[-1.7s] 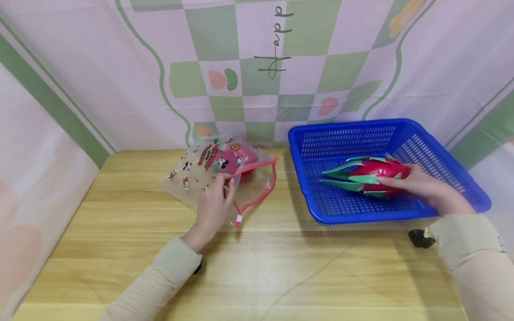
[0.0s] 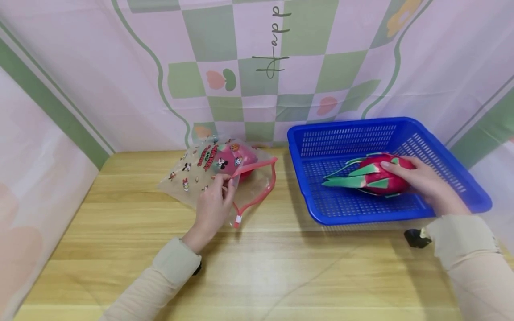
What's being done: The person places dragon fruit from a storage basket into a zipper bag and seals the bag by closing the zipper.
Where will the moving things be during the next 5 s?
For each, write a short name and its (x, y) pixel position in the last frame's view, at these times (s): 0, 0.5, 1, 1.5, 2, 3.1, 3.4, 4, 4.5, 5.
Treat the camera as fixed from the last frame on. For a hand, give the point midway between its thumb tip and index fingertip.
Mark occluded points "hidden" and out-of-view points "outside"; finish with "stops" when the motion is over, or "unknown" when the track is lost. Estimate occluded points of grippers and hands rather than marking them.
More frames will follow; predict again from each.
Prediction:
red dragon fruit with green leaves: (380, 175) (385, 168) (399, 155) (394, 148) (366, 146) (307, 167) (292, 168) (269, 176) (272, 177) (270, 184)
left hand: (243, 181) (243, 181) (242, 179) (240, 173) (237, 172) (236, 170) (239, 172) (239, 173) (229, 167) (231, 165)
right hand: (403, 161) (412, 155) (429, 144) (425, 137) (396, 133) (327, 153) (312, 155) (291, 164) (293, 167) (289, 177)

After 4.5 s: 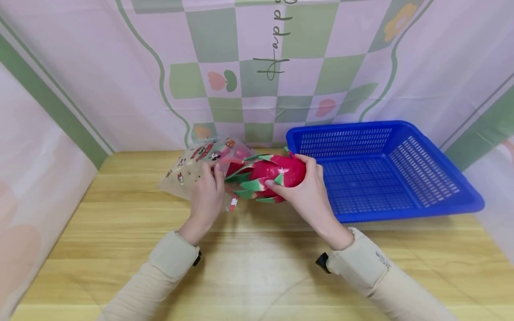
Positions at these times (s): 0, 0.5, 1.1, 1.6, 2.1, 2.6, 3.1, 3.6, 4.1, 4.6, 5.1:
red dragon fruit with green leaves: (272, 177) (270, 184) (254, 188) (250, 191) (251, 195) (250, 197) (251, 184) (248, 186) stops
left hand: (229, 167) (231, 165) (238, 169) (238, 170) (239, 171) (241, 172) (239, 171) (239, 175) (243, 176) stops
right hand: (293, 167) (288, 177) (275, 180) (273, 185) (272, 188) (271, 190) (272, 177) (268, 181) (265, 183) (265, 183) (267, 176)

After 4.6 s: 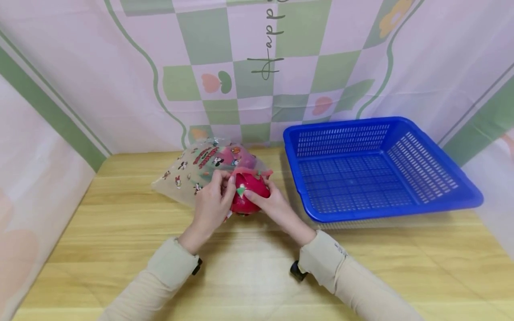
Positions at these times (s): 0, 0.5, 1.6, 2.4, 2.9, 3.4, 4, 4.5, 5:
left hand: (242, 179) (240, 179) (244, 180) (247, 185) (240, 193) (243, 194) (244, 189) (245, 191) (248, 196)

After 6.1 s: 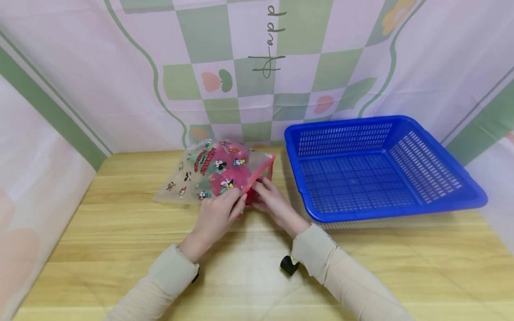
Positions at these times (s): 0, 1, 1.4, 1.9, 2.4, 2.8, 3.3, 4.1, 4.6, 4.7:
clear cartoon-print zipper bag: (217, 173) (216, 175) (217, 173) (215, 175) (212, 177) (210, 179) (210, 180) stops
red dragon fruit with green leaves: (232, 185) (232, 186) (234, 187) (231, 188) (229, 189) (228, 191) (228, 192) (226, 192) stops
left hand: (254, 199) (238, 187) (239, 184) (242, 186) (244, 189) (235, 183) (242, 192) (244, 191) (197, 172) (197, 170)

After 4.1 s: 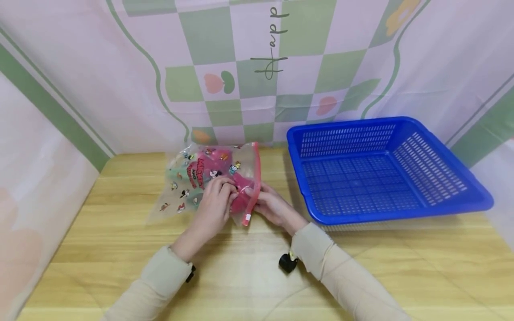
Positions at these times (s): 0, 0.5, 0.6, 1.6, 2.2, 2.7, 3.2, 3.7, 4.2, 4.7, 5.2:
clear cartoon-print zipper bag: (210, 182) (209, 183) (208, 182) (207, 187) (206, 187) (201, 190) (198, 188) (196, 187) stops
red dragon fruit with green leaves: (228, 193) (225, 195) (224, 195) (225, 198) (224, 199) (223, 199) (220, 195) (215, 195) (214, 195) (204, 199) (204, 199)
pink-red dragon fruit: (212, 162) (212, 162) (212, 162) (207, 163) (206, 164) (203, 166) (201, 164) (197, 167) stops
left hand: (246, 193) (199, 173) (199, 171) (222, 178) (218, 177) (223, 177) (217, 176) (239, 227) (241, 219) (248, 224) (250, 221)
right hand: (257, 186) (259, 185) (259, 186) (257, 188) (258, 190) (251, 188) (252, 188) (253, 189) (253, 188) (242, 192) (254, 195)

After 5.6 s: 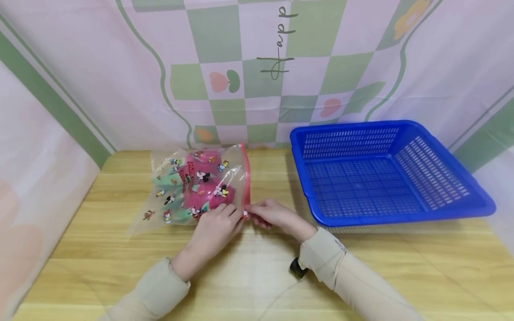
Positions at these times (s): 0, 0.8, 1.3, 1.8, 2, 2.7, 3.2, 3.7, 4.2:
clear cartoon-print zipper bag: (197, 186) (197, 186) (196, 188) (198, 188) (201, 186) (203, 180) (207, 181) stops
pink-red dragon fruit: (199, 165) (199, 164) (198, 165) (200, 165) (202, 164) (206, 161) (214, 163) stops
right hand: (259, 215) (262, 216) (259, 206) (261, 201) (262, 203) (259, 208) (260, 196) (259, 197) (256, 200)

